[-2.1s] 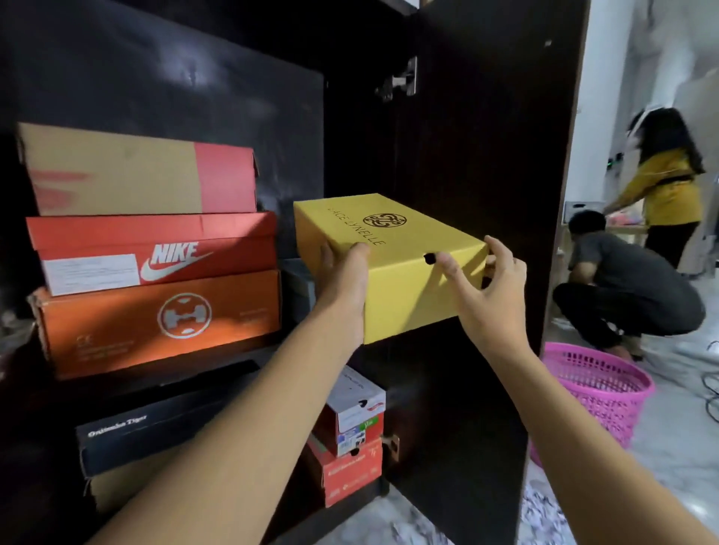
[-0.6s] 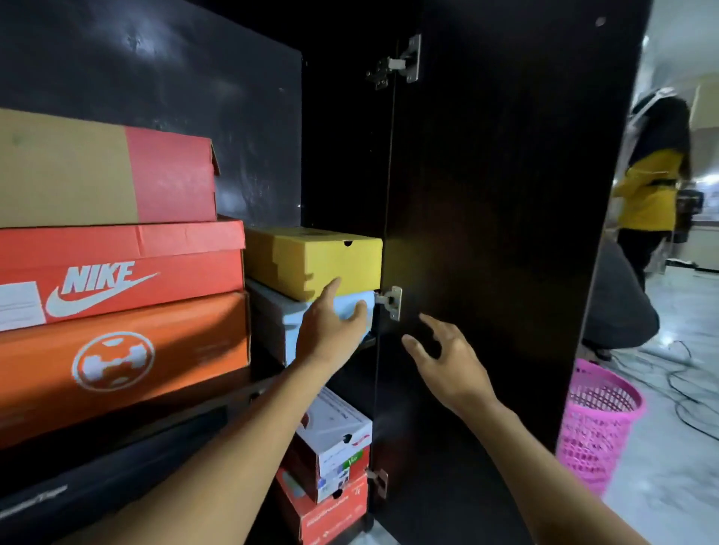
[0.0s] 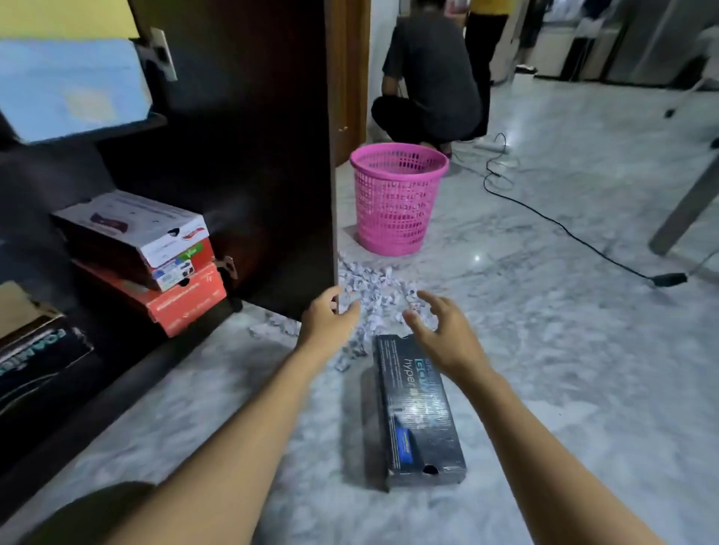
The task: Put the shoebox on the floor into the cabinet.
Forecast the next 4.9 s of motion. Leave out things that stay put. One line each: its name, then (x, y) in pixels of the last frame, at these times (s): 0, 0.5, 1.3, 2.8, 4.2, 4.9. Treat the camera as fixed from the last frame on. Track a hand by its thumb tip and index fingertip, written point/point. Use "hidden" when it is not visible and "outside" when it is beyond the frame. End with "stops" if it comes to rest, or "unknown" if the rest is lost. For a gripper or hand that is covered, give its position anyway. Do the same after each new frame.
black Skechers shoebox: (416, 407) (419, 407) (395, 423) outside outside outside
dark wooden cabinet door: (242, 124) (242, 124) (242, 124) (242, 124) (242, 124) outside
left hand: (358, 302)/(345, 289) (408, 428)/(388, 418) (394, 445)/(376, 447) outside outside outside
right hand: (405, 313)/(417, 294) (426, 439)/(440, 417) (417, 457)/(425, 421) (161, 18)/outside outside outside

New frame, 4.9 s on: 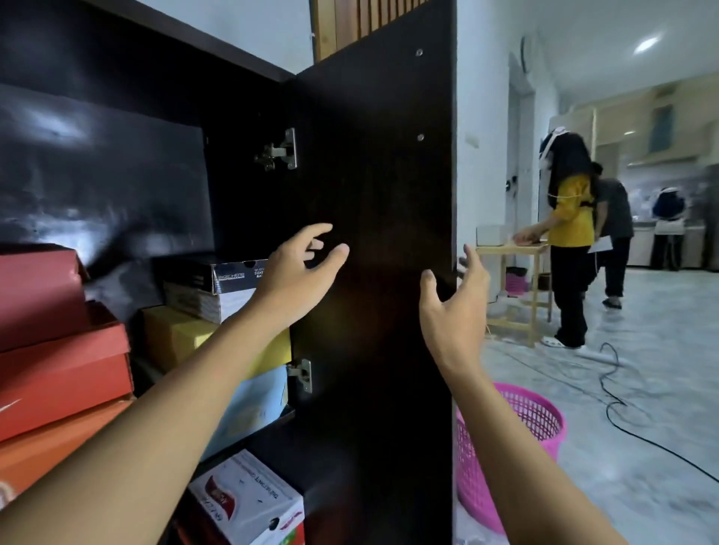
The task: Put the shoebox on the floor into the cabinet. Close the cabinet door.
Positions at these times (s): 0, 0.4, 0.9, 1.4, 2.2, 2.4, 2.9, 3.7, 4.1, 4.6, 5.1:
dark wooden cabinet door: (376, 303) (342, 330) (242, 305) (225, 307) (223, 314) stops
left hand: (346, 245)/(335, 226) (398, 255)/(370, 195) (155, 268)/(116, 204) (89, 274)/(59, 229) (21, 296)/(22, 296) outside unknown
right hand: (426, 270)/(460, 245) (370, 304)/(383, 257) (131, 369)/(173, 284) (78, 356)/(121, 284) (65, 303)/(84, 276) outside unknown

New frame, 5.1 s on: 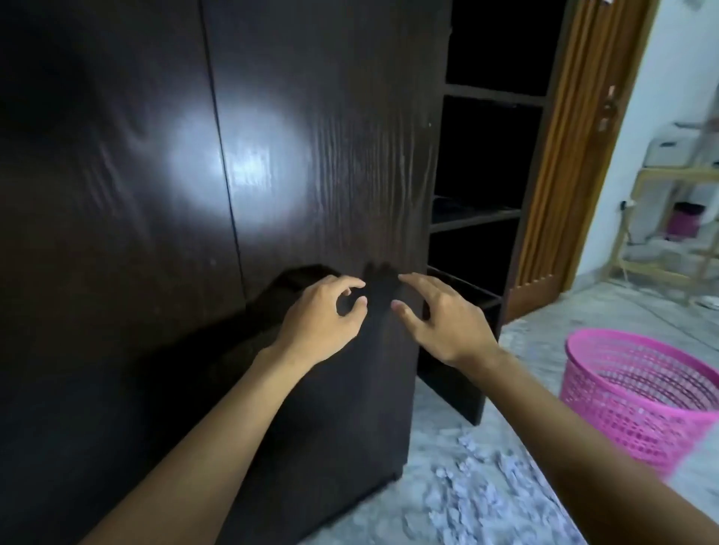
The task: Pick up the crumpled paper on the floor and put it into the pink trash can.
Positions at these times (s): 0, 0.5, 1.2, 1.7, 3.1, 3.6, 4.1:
left hand: (366, 296)/(366, 282) (526, 448)/(519, 433) outside outside outside outside outside
right hand: (396, 299)/(401, 270) (557, 457)/(554, 432) outside outside outside outside outside/(508, 539)

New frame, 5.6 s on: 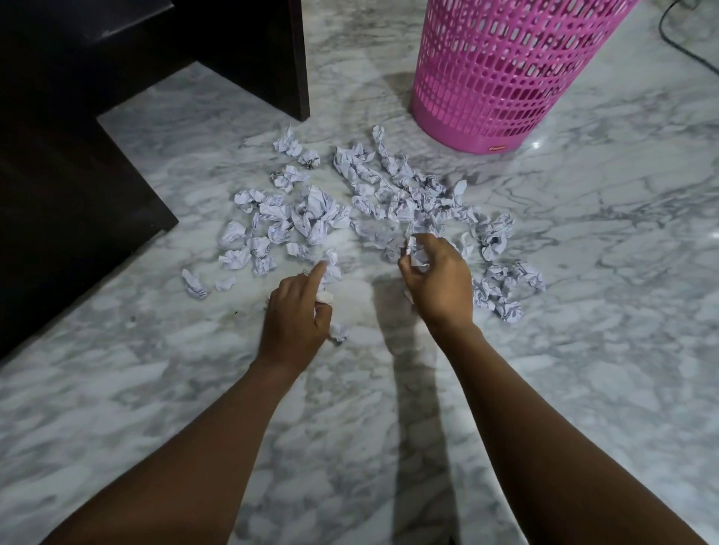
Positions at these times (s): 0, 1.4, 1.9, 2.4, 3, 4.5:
handful of crumpled white paper: (320, 294) (330, 300) (339, 233) outside hidden (459, 114)
handful of crumpled white paper: (418, 252) (401, 288) (433, 225) outside outside (484, 115)
left hand: (317, 303)/(319, 266) (335, 293)/(330, 296) (365, 232)/(358, 243) outside outside (490, 206)/(476, 172)
right hand: (404, 254)/(411, 237) (385, 285)/(389, 279) (416, 227)/(423, 233) outside outside (475, 293)/(499, 247)

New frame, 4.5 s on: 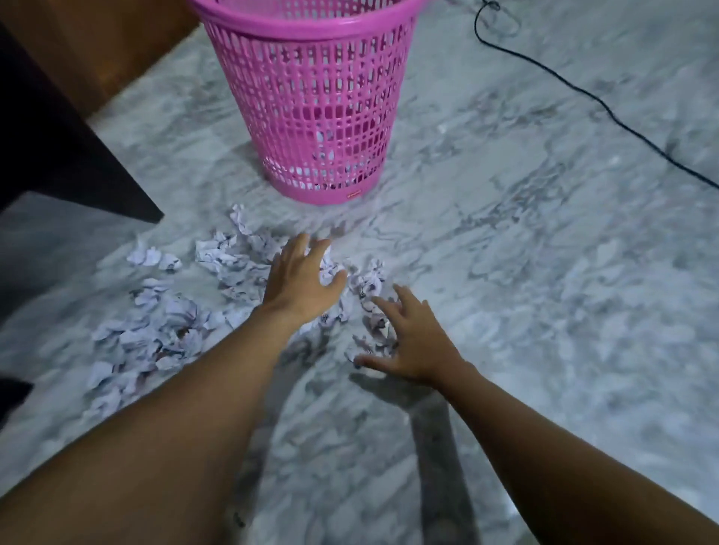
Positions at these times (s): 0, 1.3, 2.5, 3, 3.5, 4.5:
large bunch of crumpled white paper: (343, 294) (318, 287) (309, 290) (313, 294) (310, 303) (288, 277)
left hand: (344, 269)/(325, 236) (330, 306)/(291, 265) (305, 312)/(303, 292) (300, 315)/(296, 304) (300, 316)/(297, 304) (264, 274)/(260, 270)
right hand: (355, 357)/(372, 297) (348, 276)/(348, 267) (317, 280)/(314, 272) (322, 288)/(316, 277) (318, 310)/(315, 296) (310, 289)/(302, 270)

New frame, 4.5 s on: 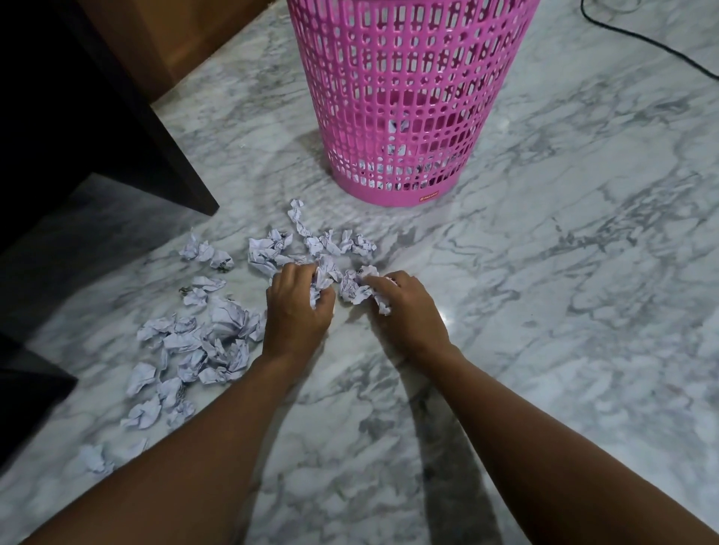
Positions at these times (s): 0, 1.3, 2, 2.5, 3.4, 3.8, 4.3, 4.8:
large bunch of crumpled white paper: (346, 288) (347, 275) (327, 268) (337, 265) (326, 275) (335, 274) (335, 161) outside
left hand: (323, 285)/(317, 279) (367, 357)/(322, 277) (332, 298)/(322, 292) (324, 283)/(315, 293) (323, 288)/(312, 263) (328, 281)/(324, 269) (317, 179)/(318, 183) outside
right hand: (370, 305)/(363, 282) (371, 264)/(369, 235) (327, 260)/(317, 240) (362, 260)/(353, 234) (331, 288)/(326, 268) (341, 288)/(336, 268) (345, 173)/(348, 149) outside

